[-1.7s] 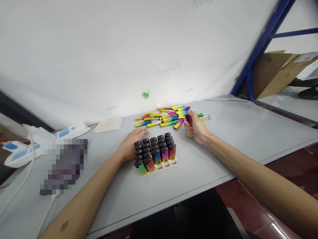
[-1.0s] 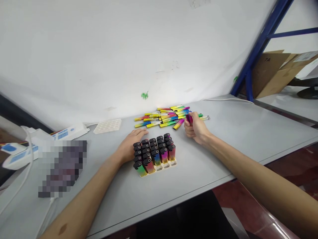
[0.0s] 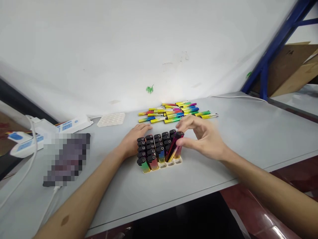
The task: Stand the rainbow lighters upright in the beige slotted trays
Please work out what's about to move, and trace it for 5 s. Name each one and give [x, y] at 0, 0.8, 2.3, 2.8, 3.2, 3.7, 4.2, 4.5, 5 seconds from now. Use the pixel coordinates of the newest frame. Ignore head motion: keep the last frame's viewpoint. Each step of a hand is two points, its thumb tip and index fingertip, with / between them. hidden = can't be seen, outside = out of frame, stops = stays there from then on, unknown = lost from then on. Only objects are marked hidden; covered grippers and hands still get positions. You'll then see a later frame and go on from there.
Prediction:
pink and gold lighter: [173, 147] [162, 160] stops
pink and gold lighter: hidden hidden [192, 119] [192, 120] [187, 117] [178, 148] [172, 157] stops
right hand: [178, 140]/[182, 132] [179, 122]/[176, 123] [190, 110]/[193, 123] [190, 111]/[193, 124] [185, 112]/[184, 119] [182, 146]/[184, 140] [175, 162]/[175, 151] [176, 134]/[178, 136] [198, 116]/[204, 114]

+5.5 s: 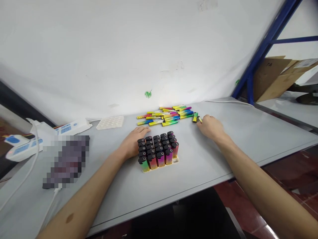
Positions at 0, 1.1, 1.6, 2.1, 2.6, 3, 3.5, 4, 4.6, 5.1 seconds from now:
silver and gold lighter: [200, 119] [191, 124] [190, 121] [190, 121] [185, 125] [180, 145] [178, 152] [177, 153] [175, 156] [176, 155]
right hand: [200, 123]/[203, 123] [188, 111]/[190, 127] [189, 110]/[190, 126] [189, 110]/[187, 125] [182, 120]/[183, 123] [183, 143]/[184, 137] [181, 156]/[185, 147] [180, 155]/[184, 147] [181, 165]/[182, 152] [191, 120]/[193, 119]

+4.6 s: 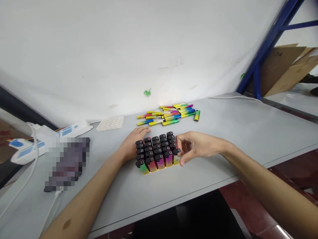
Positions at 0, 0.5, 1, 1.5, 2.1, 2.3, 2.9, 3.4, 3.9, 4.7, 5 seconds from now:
green and gold lighter: [197, 116] [197, 115] [198, 113] [189, 122] [191, 122] [192, 122] [190, 121] [184, 127] [183, 127] [176, 130] [158, 132]
beige slotted tray: [111, 123] [111, 123] [111, 123] [111, 123] [111, 123] [111, 123] [111, 123] [111, 123] [110, 123] [145, 132] [138, 134]
left hand: [149, 140]/[152, 131] [148, 142]/[151, 132] [148, 142]/[152, 131] [148, 141]/[152, 132] [149, 142]/[152, 131] [148, 141]/[151, 131] [148, 142]/[151, 131] [148, 143]/[151, 131] [125, 126]/[120, 120] [135, 141]/[141, 127] [154, 173]/[139, 133]
right hand: [182, 167]/[183, 154] [193, 118]/[195, 117] [200, 117]/[199, 116] [185, 121]/[187, 120] [188, 113]/[193, 126] [189, 114]/[193, 127] [187, 114]/[190, 127] [179, 119]/[181, 127] [177, 121]/[181, 128] [169, 134]/[170, 134] [157, 138]/[151, 136]

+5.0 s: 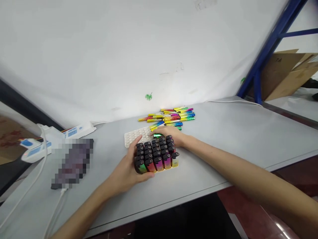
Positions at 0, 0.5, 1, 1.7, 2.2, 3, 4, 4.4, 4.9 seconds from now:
pink and gold lighter: [158, 164] [114, 178] [117, 146] hidden hidden hidden hidden hidden hidden
pink and gold lighter: [167, 161] [123, 172] [124, 143] hidden hidden hidden hidden hidden hidden
silver and gold lighter: [175, 159] [132, 167] [131, 140] hidden hidden hidden hidden hidden hidden
green and gold lighter: [158, 135] [167, 145] [183, 141] [150, 137] [150, 138] [152, 138] [150, 138] stops
beige tray full of lighters: [157, 156] [111, 171] [115, 142] [115, 125] [112, 127] [112, 127] [112, 127] [114, 124] [114, 120]
beige slotted tray: [139, 137] [149, 144] [164, 148] [162, 150] [159, 151] [162, 150] [159, 151] [167, 152] [167, 152]
left hand: [153, 175]/[139, 136] [109, 181]/[87, 150] [116, 148]/[96, 129] [118, 134]/[96, 116] [156, 162]/[150, 141] [153, 163]/[153, 141] [149, 155]/[147, 137] [130, 138]/[126, 134] [129, 132]/[124, 129]
right hand: [157, 141]/[151, 138] [162, 150]/[163, 147] [178, 138]/[177, 142] [142, 139]/[153, 132] [143, 140]/[153, 134] [149, 138]/[144, 133] [152, 140]/[142, 131] [183, 122]/[180, 122] [185, 130]/[180, 124]

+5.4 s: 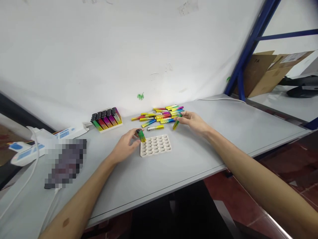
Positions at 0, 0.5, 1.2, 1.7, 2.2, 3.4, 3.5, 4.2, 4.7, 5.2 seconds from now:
green and gold lighter: [177, 122] [176, 125] [181, 120] [181, 120] [157, 132] [151, 137] stops
silver and gold lighter: [156, 128] [156, 128] [156, 128] [156, 128] [156, 128] [163, 125] [171, 121] [171, 121] [168, 121] [171, 119]
left hand: [140, 138]/[144, 132] [146, 141]/[145, 142] [148, 143]/[146, 142] [149, 159]/[147, 142] [154, 163]/[151, 147] [153, 161]/[150, 145] [153, 161]/[150, 145] [153, 161]/[150, 145] [153, 154]/[149, 146] [153, 153]/[148, 146]
right hand: [177, 119]/[179, 119] [172, 121]/[174, 123] [181, 112]/[185, 124] [180, 112]/[183, 124] [156, 130]/[160, 131] [163, 120]/[167, 121] [165, 114]/[168, 116] [166, 113]/[168, 117] [167, 111]/[165, 120] [169, 111]/[175, 125]

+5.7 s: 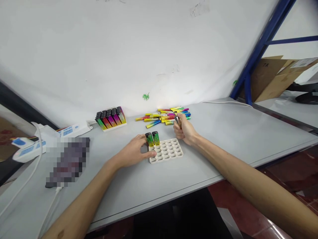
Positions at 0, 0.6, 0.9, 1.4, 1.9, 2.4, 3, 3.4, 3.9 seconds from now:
silver and gold lighter: [177, 120] [167, 128] [165, 133] [162, 136] stops
blue and gold lighter: [171, 123] [171, 123] [171, 123] [171, 123] [171, 123] [174, 122] [179, 120] stops
left hand: [157, 152]/[152, 148] [156, 146]/[150, 147] stops
right hand: [176, 112]/[182, 126] [164, 125]/[167, 125] [162, 133]/[166, 125] [161, 137]/[165, 129] [173, 118]/[171, 122] [178, 122]/[179, 122] [178, 110]/[178, 124] [179, 112]/[182, 123] [177, 114]/[180, 125]

